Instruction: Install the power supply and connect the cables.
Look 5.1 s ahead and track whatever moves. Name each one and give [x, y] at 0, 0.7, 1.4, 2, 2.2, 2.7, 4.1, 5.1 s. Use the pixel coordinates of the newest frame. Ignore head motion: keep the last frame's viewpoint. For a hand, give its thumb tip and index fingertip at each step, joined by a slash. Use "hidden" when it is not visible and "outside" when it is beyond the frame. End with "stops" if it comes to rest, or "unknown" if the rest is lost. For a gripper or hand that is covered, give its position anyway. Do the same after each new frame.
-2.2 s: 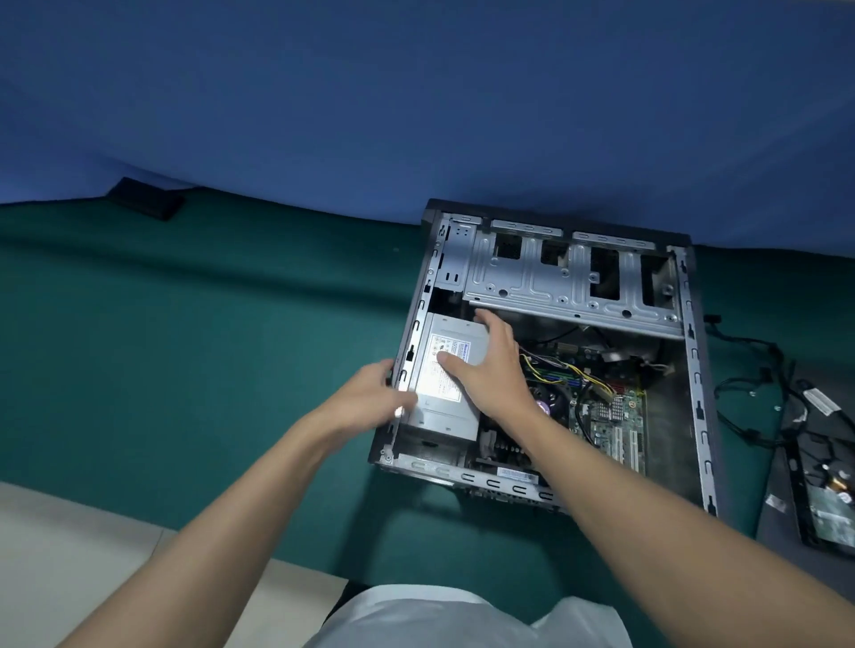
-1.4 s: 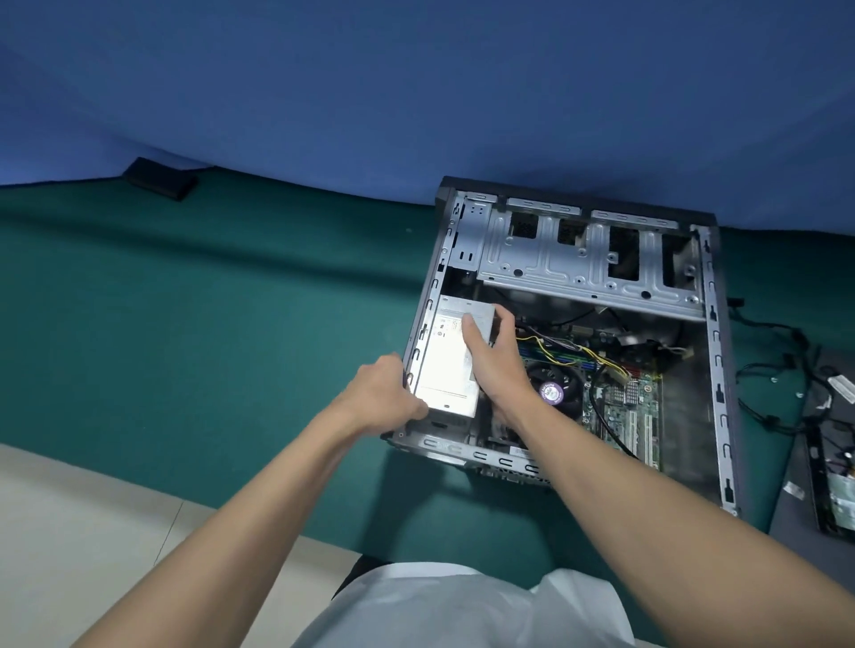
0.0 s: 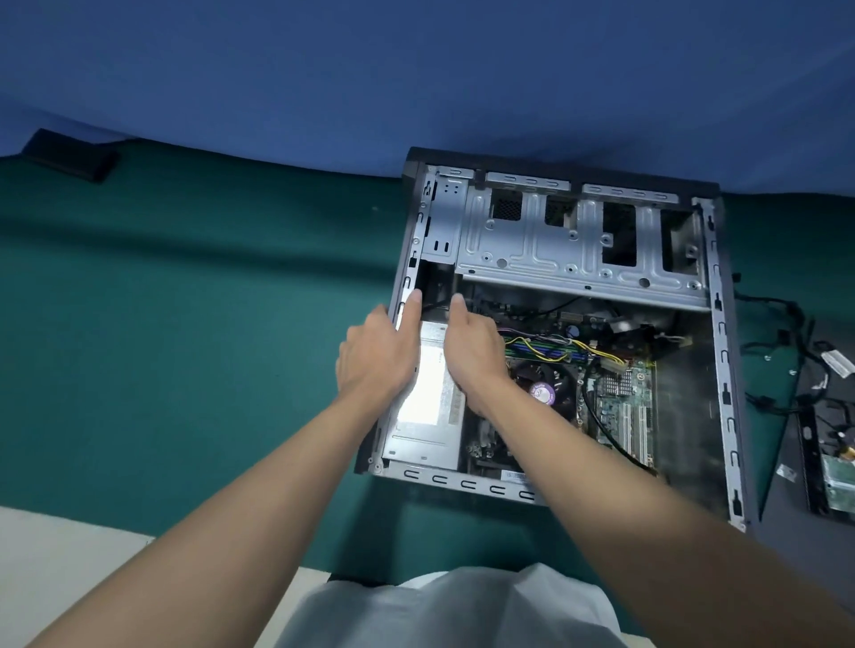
silver power supply unit: [430, 395] [430, 400] [430, 398] [434, 398] [438, 400] [447, 343] stops
multicolored main power cable bundle: [588, 350] [588, 350] [588, 350] [588, 350] [588, 350] [576, 347] [565, 312] [567, 307]
left hand: [415, 291]/[397, 326] [416, 289]/[398, 331] [411, 288]/[398, 333] [438, 306]/[380, 310] [432, 303]/[388, 303] [500, 289]/[474, 242] [539, 365]/[560, 339] [566, 308]/[567, 295]
right hand: [460, 294]/[438, 337] [432, 305]/[438, 345] [437, 311]/[435, 346] [469, 302]/[456, 342] [480, 308]/[468, 356] [621, 369]/[606, 357] [589, 323]/[584, 315] [585, 319]/[582, 311]

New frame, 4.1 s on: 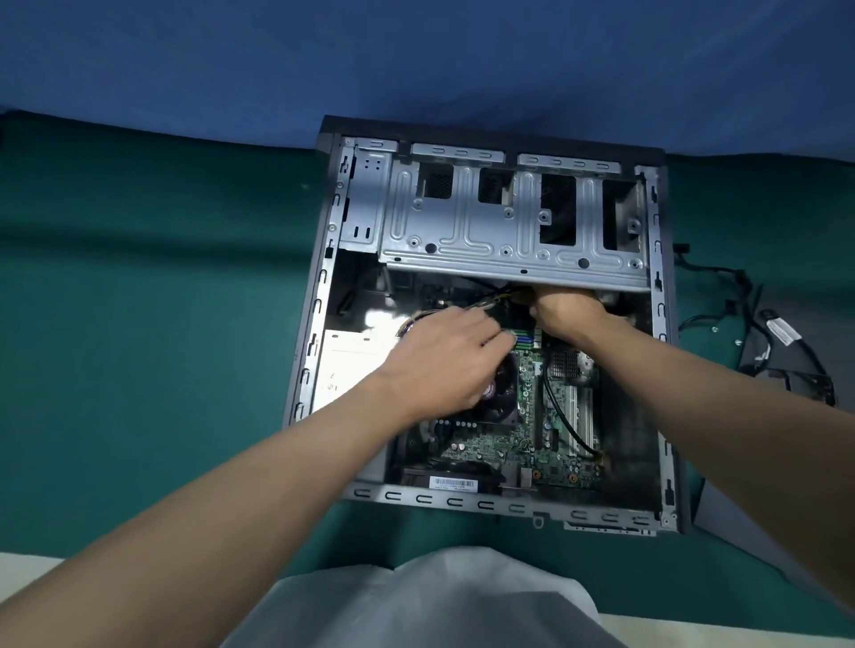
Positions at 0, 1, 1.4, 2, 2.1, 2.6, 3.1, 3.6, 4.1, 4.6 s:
multicolored main power cable bundle: [505, 297] [511, 288] [516, 292] [526, 292] [522, 291] stops
left hand: [475, 357]/[497, 328] [509, 290]/[512, 275] [508, 296]/[505, 284] [506, 301]/[508, 281] [510, 295]/[507, 280] [506, 298]/[509, 282] [517, 294]/[524, 271] [500, 298]/[515, 261] [498, 298]/[511, 263] [502, 301]/[517, 274]
right hand: [534, 304]/[529, 296] [531, 300]/[529, 291] [532, 299]/[530, 286] [547, 318]/[540, 304] [564, 336]/[553, 326] [644, 275]/[664, 264] [641, 274]/[658, 254] stops

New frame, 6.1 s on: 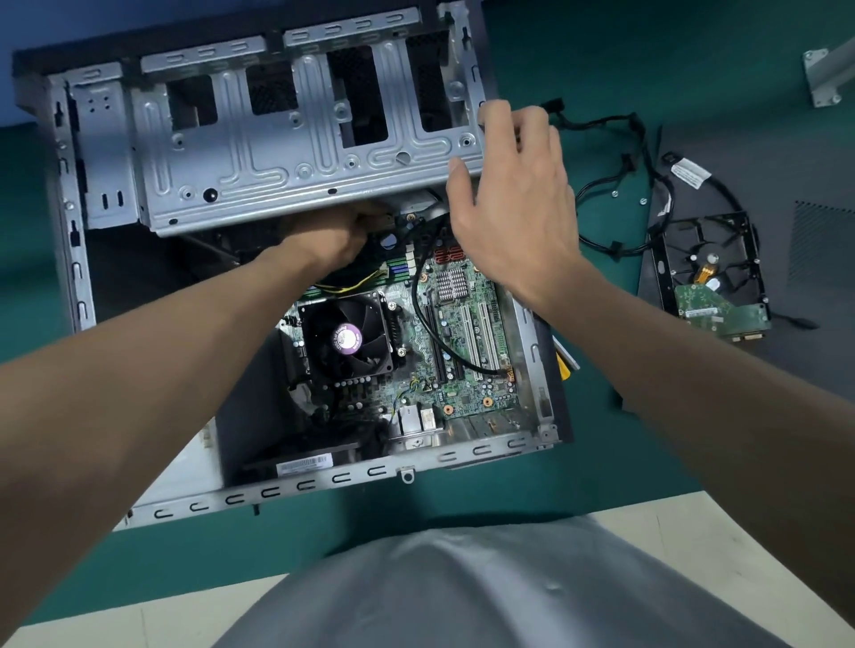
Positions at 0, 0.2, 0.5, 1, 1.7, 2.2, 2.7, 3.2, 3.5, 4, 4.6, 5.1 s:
silver power supply unit: [191, 465] [191, 465] [191, 465] [191, 465] [158, 422] [158, 428] [154, 424] [110, 410] stops
multicolored main power cable bundle: hidden [371, 229] [377, 227] [344, 234] stops
yellow and black CPU power cable: [347, 287] [347, 287] [347, 287] [257, 314] [303, 300] [303, 300] [303, 300] [337, 282] [304, 261] [254, 315] [283, 305] [257, 332]
right hand: [463, 153]/[482, 118] [462, 152]/[481, 117] [465, 153]/[486, 119] [247, 293]/[256, 295] [141, 293]/[172, 321] [146, 290]/[187, 315] [133, 283]/[189, 313] [405, 273]/[372, 267] [360, 264]/[366, 267] [282, 381]/[269, 373] [319, 363]/[300, 361] [289, 404]/[289, 397]

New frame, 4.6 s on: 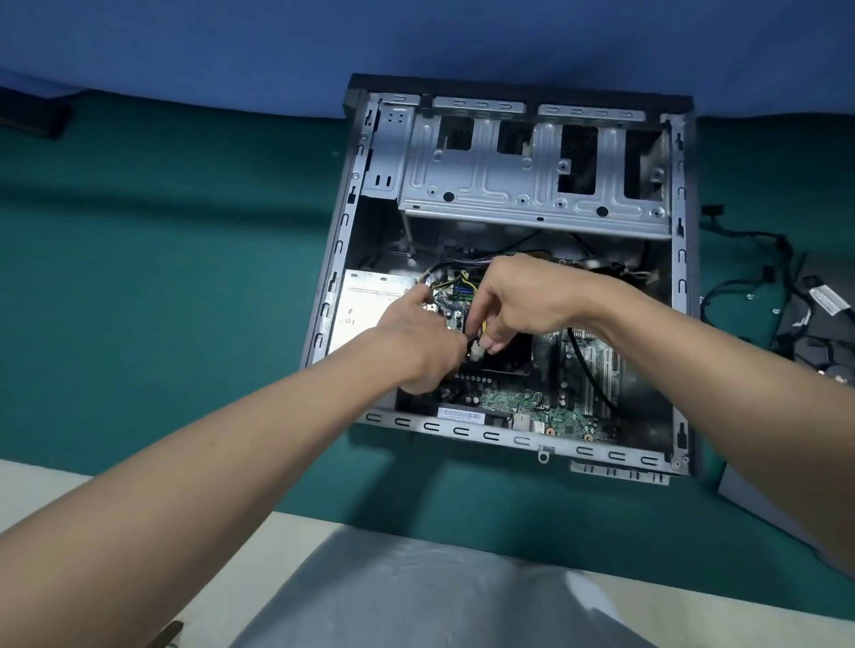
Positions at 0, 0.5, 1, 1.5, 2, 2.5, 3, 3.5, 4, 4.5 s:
silver power supply unit: [363, 321] [363, 321] [363, 321] [363, 321] [363, 321] [363, 321] [357, 349] [366, 344] [373, 345] [375, 343]
yellow and black CPU power cable: [469, 291] [440, 306] [440, 318] [440, 321] [438, 318] [438, 315] hidden hidden hidden hidden
left hand: [429, 357]/[441, 365] [410, 369]/[436, 382] [407, 367]/[434, 380] [409, 368]/[438, 383] [404, 379]/[424, 388] [352, 273]/[325, 249] [347, 270]/[335, 295] [348, 265]/[332, 289] [346, 264]/[332, 290] [342, 271]/[330, 295]
right hand: [483, 345]/[466, 338] [440, 371]/[443, 365] [451, 381]/[451, 385] [449, 359]/[466, 375] [447, 365]/[460, 379] [443, 354]/[450, 377] [365, 239]/[374, 298] [378, 234]/[387, 276] [379, 240]/[385, 275] [378, 235]/[390, 292]

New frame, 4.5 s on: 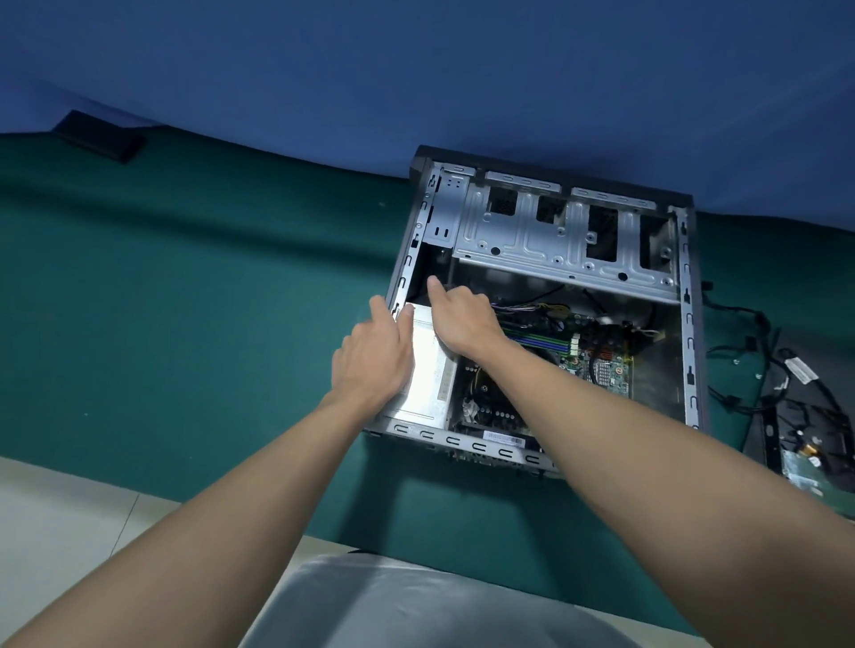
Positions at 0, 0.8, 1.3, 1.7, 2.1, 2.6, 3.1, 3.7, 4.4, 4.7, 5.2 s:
yellow-handled screwdriver: hidden [657, 449] [657, 449] [657, 449] [657, 449] [657, 449] [669, 421] [714, 400] [439, 461] [428, 466] [391, 452]
small silver screw: hidden hidden hidden [687, 351] [771, 343] [770, 351] [763, 365] [666, 377] [412, 447] [388, 449] [371, 436]
left hand: [405, 304]/[387, 323] [694, 326]/[675, 275] [703, 337]/[676, 281] [704, 338]/[676, 283] [773, 340]/[763, 328] [773, 346]/[759, 345] [760, 362]/[761, 361] [663, 383]/[676, 382] [408, 450]/[418, 443] [377, 447]/[390, 446] [349, 419]/[375, 438]
right hand: [435, 276]/[437, 326] [718, 352]/[704, 354] [703, 365]/[688, 357] [699, 365]/[688, 363] [767, 345]/[754, 352] [689, 408]/[678, 404] [684, 439]/[675, 430] [670, 378]/[666, 377] [417, 447]/[418, 437] [402, 451]/[400, 447] [375, 440]/[377, 431]

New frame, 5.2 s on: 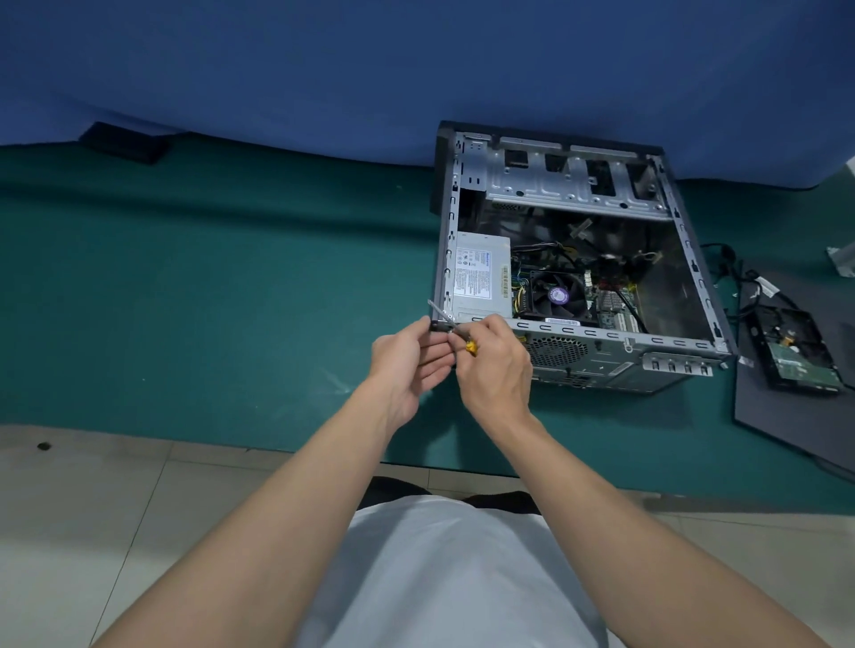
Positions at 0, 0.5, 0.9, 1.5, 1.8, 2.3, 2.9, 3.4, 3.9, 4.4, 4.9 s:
yellow-handled screwdriver: [469, 345] [472, 341] [477, 338] [467, 390] [463, 391] [461, 386] [457, 392] stops
left hand: [429, 319]/[452, 336] [432, 313]/[455, 334] [452, 315]/[464, 334] [452, 315]/[461, 341] [451, 315]/[459, 342] [450, 316]/[458, 339] [457, 344]/[458, 342] stops
right hand: [455, 334]/[454, 329] [461, 335]/[462, 332] [457, 328]/[470, 332] [456, 388]/[446, 403] [451, 386]/[440, 402] [449, 379]/[436, 397] [442, 385]/[444, 397] [448, 387]/[436, 406] [443, 389]/[431, 399] [445, 388]/[427, 394] [449, 385]/[431, 394]

